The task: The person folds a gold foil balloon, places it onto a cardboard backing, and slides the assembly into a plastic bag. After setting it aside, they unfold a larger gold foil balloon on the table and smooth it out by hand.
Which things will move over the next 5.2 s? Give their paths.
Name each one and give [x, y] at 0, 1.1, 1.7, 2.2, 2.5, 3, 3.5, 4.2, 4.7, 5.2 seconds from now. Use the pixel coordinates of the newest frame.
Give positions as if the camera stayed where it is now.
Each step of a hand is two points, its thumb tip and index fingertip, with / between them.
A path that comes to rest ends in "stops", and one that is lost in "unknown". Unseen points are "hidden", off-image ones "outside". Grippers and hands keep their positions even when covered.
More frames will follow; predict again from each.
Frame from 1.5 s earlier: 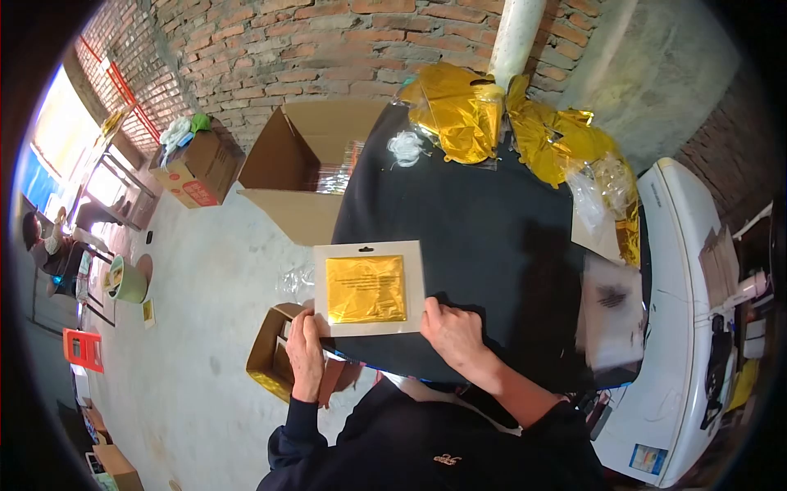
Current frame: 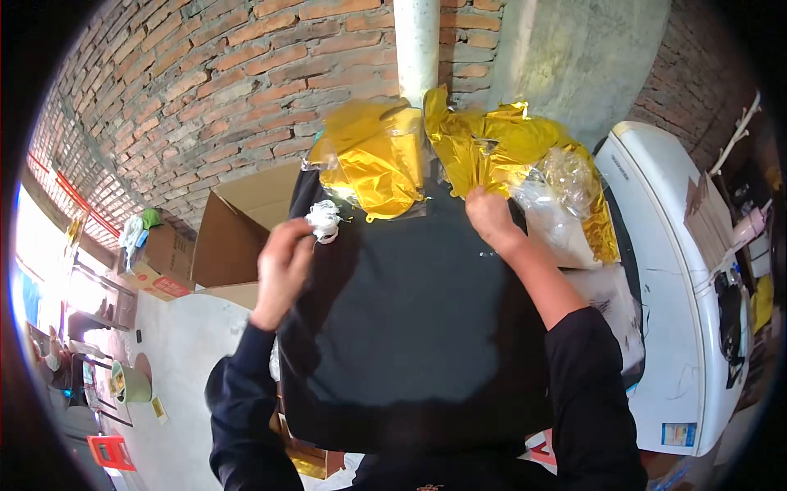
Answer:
gold foil letter A balloon: [467, 153] [469, 146] [546, 22] [485, 140] [451, 285] [424, 344] [424, 342] [426, 328] [421, 339] [425, 333]
left hand: [307, 240]/[309, 228] [481, 195]/[473, 167] [482, 197]/[473, 170] [460, 177]/[413, 103] [385, 348]/[397, 328] [361, 407]/[383, 368] [451, 382]/[456, 336] [453, 403]/[455, 353] [444, 374]/[429, 323] [359, 293]/[346, 260]
right hand: [475, 203]/[477, 203] [485, 126]/[489, 129] outside [502, 190]/[503, 186] [435, 401]/[433, 396] [447, 454]/[450, 445] [552, 464]/[558, 440] [453, 347]/[469, 305] [447, 315]/[455, 273] [438, 332]/[442, 296]

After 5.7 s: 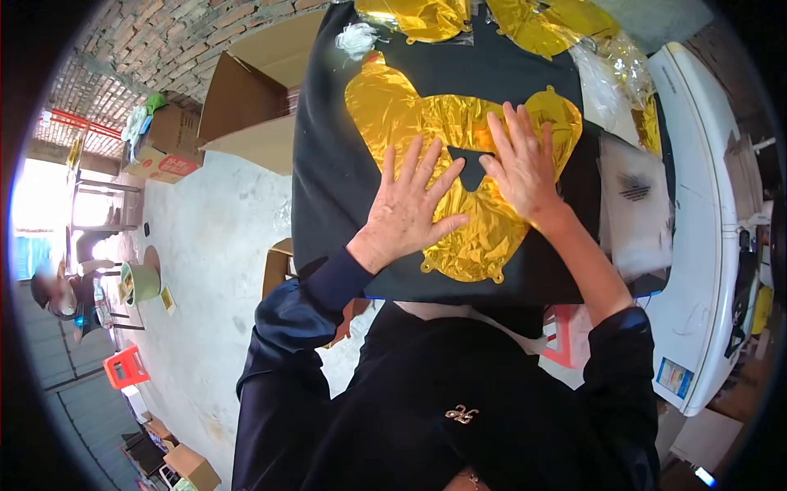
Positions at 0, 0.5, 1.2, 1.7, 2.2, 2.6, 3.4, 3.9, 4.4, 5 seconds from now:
broad gold foil balloon: [418, 17] [418, 17] outside outside outside outside outside outside outside outside
left hand: [467, 219]/[459, 161] [467, 220]/[460, 161] [450, 80]/[435, 36] [451, 66]/[425, 27] [450, 65]/[425, 30] [450, 67]/[427, 31] [450, 67]/[425, 31] [452, 58]/[429, 26] [443, 29]/outside [438, 5]/outside
right hand: [482, 162]/[492, 119] [535, 161]/[541, 126] [434, 35]/[436, 33] [435, 23]/[445, 24] [452, 2]/outside [450, 21]/[441, 17] [435, 35]/[451, 29] [440, 16]/[451, 23] [446, 6]/[453, 9] unknown

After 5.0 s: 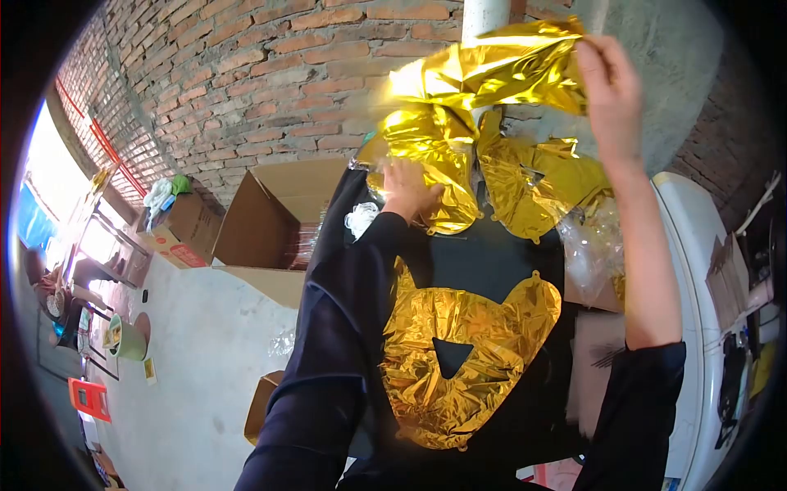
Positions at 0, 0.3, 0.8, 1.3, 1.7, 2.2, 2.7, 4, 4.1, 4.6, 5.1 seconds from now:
broad gold foil balloon: [492, 71] [542, 96] [610, 245] [614, 244] [581, 303] [470, 364] [475, 362] [456, 371] [456, 371] [458, 373] [452, 380]
left hand: [441, 188]/[413, 166] [441, 162]/[431, 142] [437, 137]/[431, 121] [544, 243]/[545, 197] [494, 249]/[500, 233] [412, 316]/[438, 305] [411, 319]/[446, 304] [380, 421]/[387, 407] [384, 426]/[391, 412] [387, 418]/[401, 405] [392, 429]/[400, 415]
right hand: [577, 46]/[572, 40] [692, 93]/[679, 74] [713, 264]/[705, 248] [655, 212]/[649, 216] [627, 379]/[637, 363] [432, 461]/[420, 454] [432, 457]/[411, 445] [507, 478]/[505, 477] [483, 469]/[483, 462] [450, 445]/[449, 436] [451, 438]/[445, 434]

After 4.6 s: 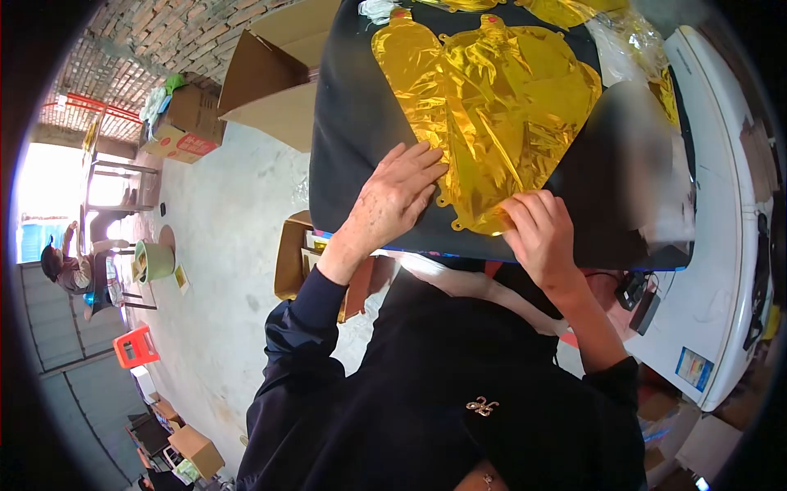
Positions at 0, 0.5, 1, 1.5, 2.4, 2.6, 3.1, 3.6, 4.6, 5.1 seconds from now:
left hand: [428, 188]/[444, 168] [435, 201]/[444, 181] [444, 230]/[444, 209] [452, 219]/[442, 215] [514, 177]/[514, 133] [516, 183]/[514, 138] [508, 191]/[504, 144] [517, 188]/[515, 141] [512, 189]/[506, 137] [511, 188]/[502, 137]
right hand: [505, 226]/[505, 206] [507, 210]/[502, 196] [511, 230]/[501, 209] [507, 229]/[503, 212] [513, 236]/[509, 219] [512, 238]/[508, 222] [488, 166]/[480, 121] [503, 65]/[509, 38] [661, 89]/[666, 89] [653, 91]/[660, 91]

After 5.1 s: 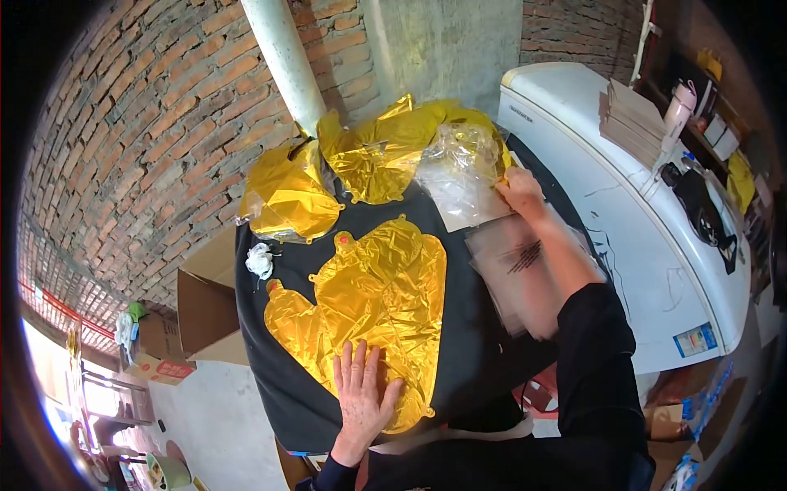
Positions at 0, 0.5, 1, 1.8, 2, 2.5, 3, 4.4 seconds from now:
long gold foil balloon: [494, 147] [497, 145] [499, 147] [503, 143] [384, 310] [354, 377] [342, 327] [390, 331]
left hand: [398, 382]/[373, 350] [392, 380]/[376, 356] [387, 377]/[376, 358] [375, 375]/[409, 341] [310, 362]/[378, 322] [287, 307]/[284, 281] [290, 206]/[299, 192] [349, 300]/[351, 314]
right hand: [500, 183]/[506, 178] [498, 180]/[511, 170] [516, 166]/[521, 169] [594, 100]/[526, 88] [441, 355]/[409, 304] [389, 419]/[374, 404] [395, 425]/[401, 432] [399, 394]/[380, 394]

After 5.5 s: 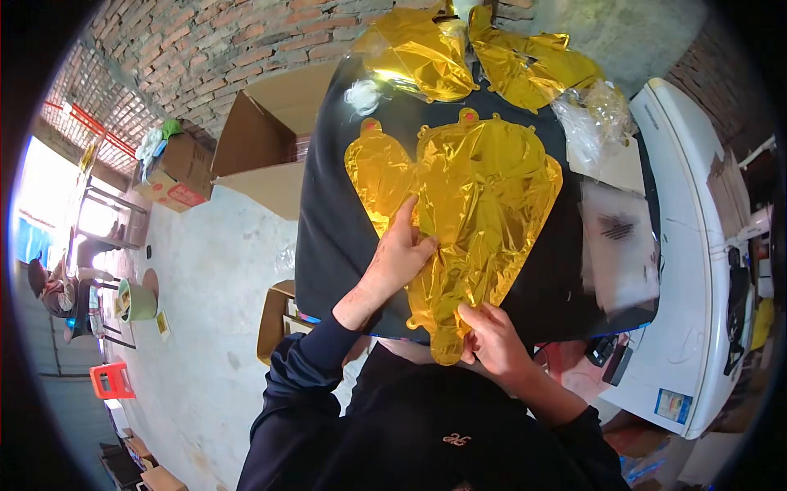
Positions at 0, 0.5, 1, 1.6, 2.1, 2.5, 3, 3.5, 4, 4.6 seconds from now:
long gold foil balloon: [480, 233] [477, 243] [480, 236] [478, 237] [479, 237] [486, 228] [468, 234] [468, 236] [461, 241] [467, 236]
left hand: [431, 242]/[411, 199] [445, 233]/[441, 188] [476, 257]/[478, 214] [476, 256]/[478, 214] [476, 257]/[477, 214] [485, 245]/[483, 198] [373, 297]/[374, 288] [408, 341]/[401, 318] [414, 331]/[404, 317] [412, 325]/[406, 313]
right hand: [463, 306]/[452, 313] [454, 317]/[449, 319] [471, 331]/[468, 341] [477, 340]/[478, 323] [439, 352]/[437, 308] [440, 352]/[434, 307] [499, 254]/[495, 231] [507, 224]/[502, 203] stops

